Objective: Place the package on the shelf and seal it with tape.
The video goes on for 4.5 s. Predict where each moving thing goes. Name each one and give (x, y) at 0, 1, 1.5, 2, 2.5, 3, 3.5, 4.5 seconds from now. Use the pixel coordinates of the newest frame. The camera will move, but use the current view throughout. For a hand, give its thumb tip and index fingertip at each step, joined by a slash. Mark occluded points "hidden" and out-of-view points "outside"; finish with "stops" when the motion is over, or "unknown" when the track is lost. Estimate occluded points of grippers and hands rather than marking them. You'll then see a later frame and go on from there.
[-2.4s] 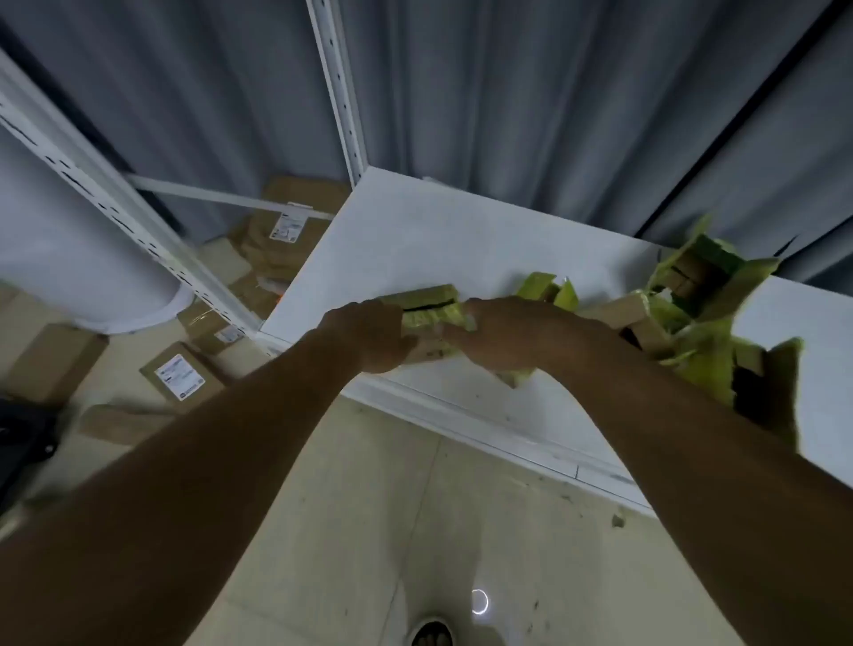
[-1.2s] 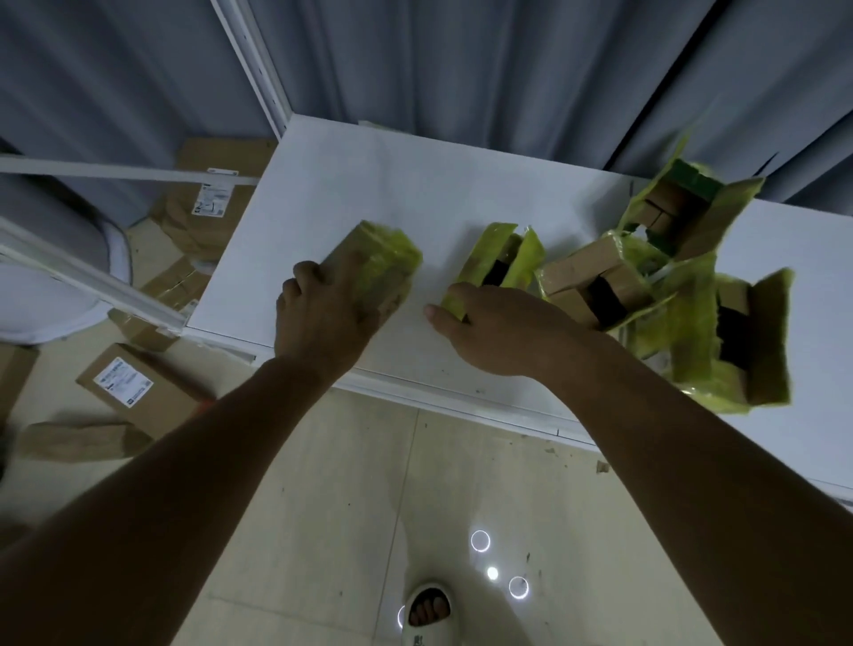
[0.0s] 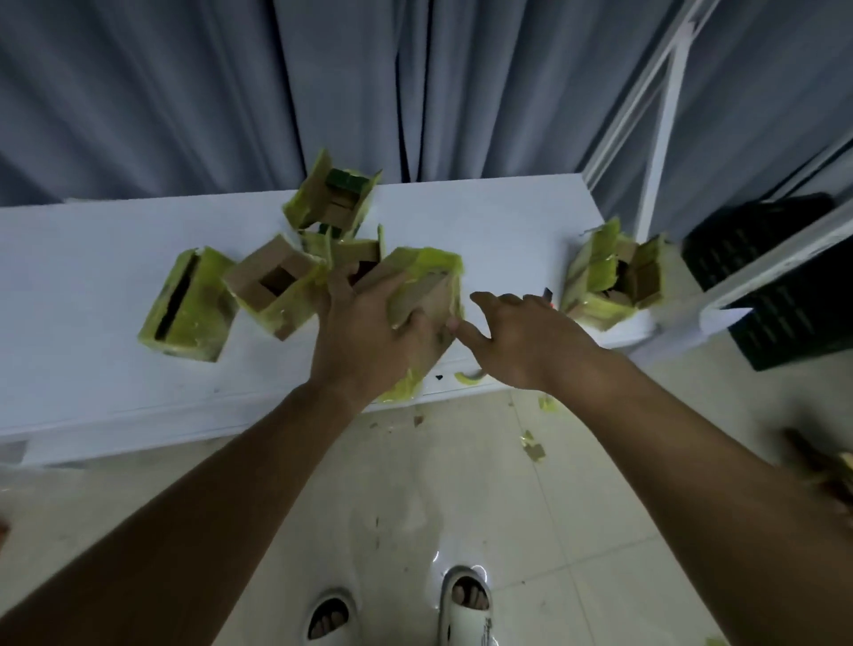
small cardboard package wrapped in yellow tape: (416, 306) (471, 293) (469, 301) (480, 314) (471, 348) hidden hidden hidden
left hand: (419, 308)/(411, 273) (500, 299)/(477, 280) (503, 312)/(473, 287) (507, 332)/(474, 310) (500, 373)/(457, 323) unknown
right hand: (453, 316)/(476, 303) (549, 325)/(558, 322) (562, 314)/(567, 313) (528, 310)/(533, 312) (501, 326)/(501, 370) unknown

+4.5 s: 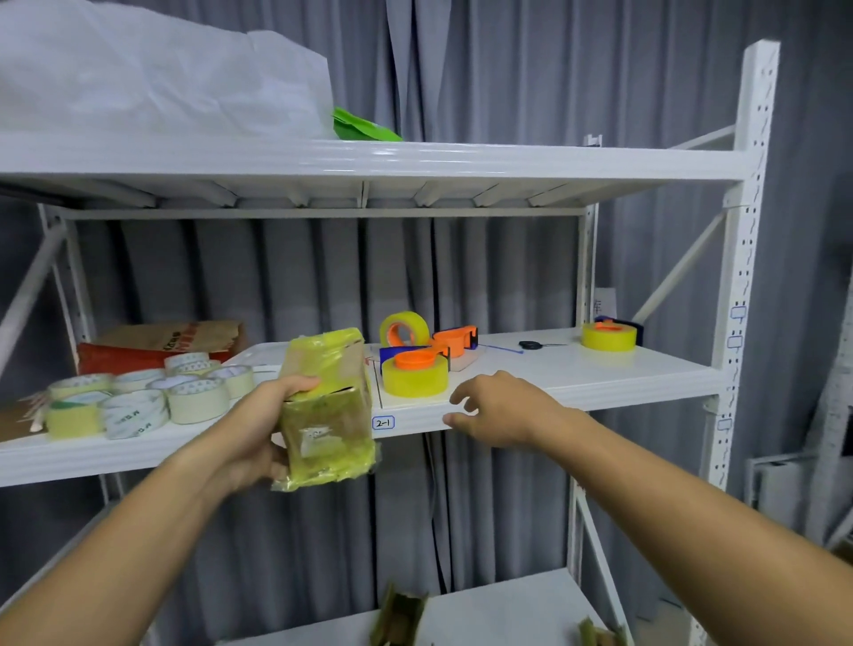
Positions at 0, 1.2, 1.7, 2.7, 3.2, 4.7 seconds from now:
small cardboard package wrapped in yellow tape: (327, 409) (331, 374) (354, 373) (394, 369) stops
blue and orange tape dispenser with yellow tape roll: (414, 373) (412, 353) (434, 322) (425, 279) (409, 280) (443, 266)
left hand: (321, 383)/(331, 394) (328, 340)/(325, 367) (344, 334)/(348, 336) (390, 308)/(374, 315) (365, 313)/(364, 319) (411, 300)/(395, 309)
right hand: (443, 414)/(452, 395) (415, 352)/(414, 351) (458, 283)/(441, 291) (450, 239)/(438, 257) (421, 239)/(418, 260) (467, 233)/(456, 243)

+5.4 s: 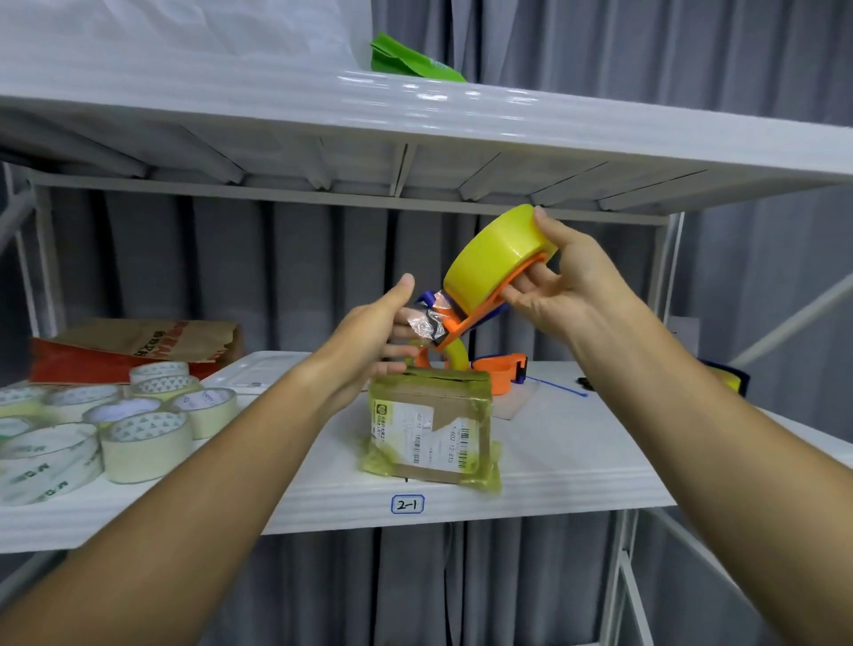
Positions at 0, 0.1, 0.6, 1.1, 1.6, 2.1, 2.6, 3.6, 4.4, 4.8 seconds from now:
blue and orange tape dispenser with yellow tape roll: (490, 270) (485, 268) (468, 271) (470, 290) (467, 310) (450, 317) (453, 320) (482, 329) (510, 336) (533, 348)
left hand: (412, 279)/(426, 323) (412, 279)/(416, 318) (407, 311)/(406, 310) (390, 315)/(391, 291) (382, 362)/(375, 350) (361, 373)/(380, 365) (362, 385)/(381, 375) (394, 395)/(390, 381) (407, 404)/(405, 379) (409, 401)/(414, 371)
right hand: (523, 212)/(507, 236) (515, 216)/(503, 232) (516, 253)/(487, 257) (489, 274)/(482, 277) (469, 287)/(467, 272) (452, 295)/(450, 283) (457, 298)/(455, 291) (489, 305)/(481, 291) (511, 313)/(506, 304) (530, 329)/(524, 275)

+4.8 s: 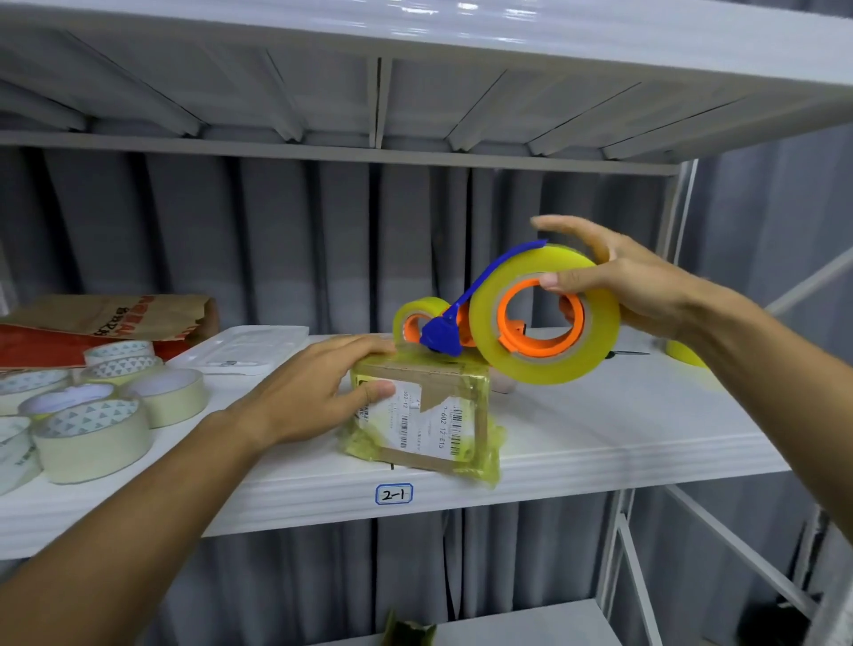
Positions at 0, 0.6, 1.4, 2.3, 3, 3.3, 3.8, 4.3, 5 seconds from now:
small cardboard package wrapped in yellow tape: (424, 410) (424, 412) (427, 410) (453, 404) (452, 403) (450, 402) (443, 402) (447, 403) (438, 396)
blue and orange tape dispenser with yellow tape roll: (536, 314) (535, 323) (599, 348) (656, 376) (604, 379) (592, 367) (565, 395) (650, 385) (630, 347)
left hand: (392, 380)/(398, 345) (407, 387)/(417, 343) (412, 379)/(419, 351) (478, 394)/(485, 347) (476, 382)/(480, 348) (468, 361)/(482, 352) (457, 359)/(472, 351) (487, 362)/(458, 373) (471, 375)/(450, 364)
right hand: (532, 291)/(524, 227) (549, 246)/(525, 251) (615, 274)/(584, 270) (675, 338)/(614, 305) (562, 329)/(551, 332) (534, 317)/(526, 321) (504, 352)/(514, 353) (594, 329)/(586, 332) (618, 269)/(597, 272)

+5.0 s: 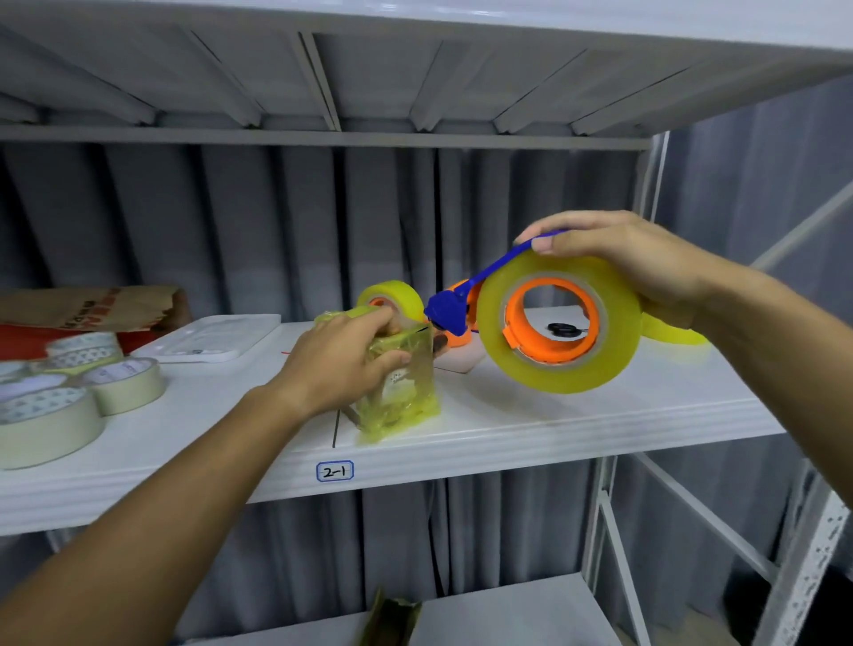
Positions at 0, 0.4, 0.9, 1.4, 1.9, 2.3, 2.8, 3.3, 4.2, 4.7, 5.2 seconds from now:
small cardboard package wrapped in yellow tape: (384, 376) (375, 369) (366, 374) (366, 374) (366, 374) (366, 374) (366, 374) (366, 374) (372, 367) (378, 362) (388, 360)
blue and orange tape dispenser with yellow tape roll: (546, 318) (540, 305) (472, 308) (433, 308) (423, 317) (450, 322) (475, 320) (486, 334) (478, 333) (492, 337) (523, 342)
left hand: (410, 354)/(390, 343) (357, 357)/(374, 336) (354, 292)/(374, 311) (335, 326)/(351, 332) (316, 315)/(326, 322) (311, 320)/(312, 335) (295, 330)/(304, 341) (312, 337)/(312, 347) (339, 334)/(352, 326) (380, 335)/(394, 325) (390, 340)/(402, 324)
right hand: (530, 241)/(515, 245) (551, 254)/(520, 225) (492, 286)/(465, 229) (455, 293)/(429, 230) (434, 306)/(415, 247) (471, 312)/(446, 252) (487, 304)/(465, 255) (495, 314)/(472, 272) (486, 314)/(468, 274) (490, 319)/(478, 278) (528, 329)/(504, 287)

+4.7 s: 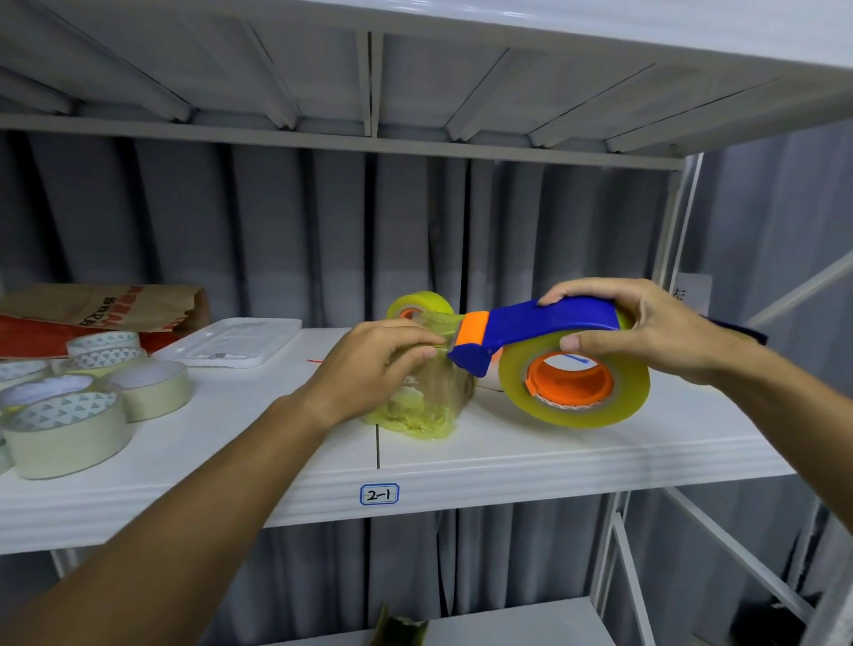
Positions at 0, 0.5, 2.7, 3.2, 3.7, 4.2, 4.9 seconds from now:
small cardboard package wrapped in yellow tape: (424, 378) (433, 377) (428, 378) (434, 377) (424, 384) (429, 381) (441, 375)
blue and orange tape dispenser with yellow tape roll: (562, 361) (603, 369) (563, 374) (612, 386) (573, 387) (543, 388) (604, 349)
left hand: (430, 351)/(442, 340) (439, 357)/(450, 339) (439, 356)/(444, 346) (438, 356)/(446, 346) (436, 355)/(444, 349) (438, 356)/(447, 349) (464, 351)/(441, 361)
right hand: (564, 343)/(546, 297) (609, 355)/(581, 309) (511, 337)/(508, 333) (588, 357)/(569, 320) unknown

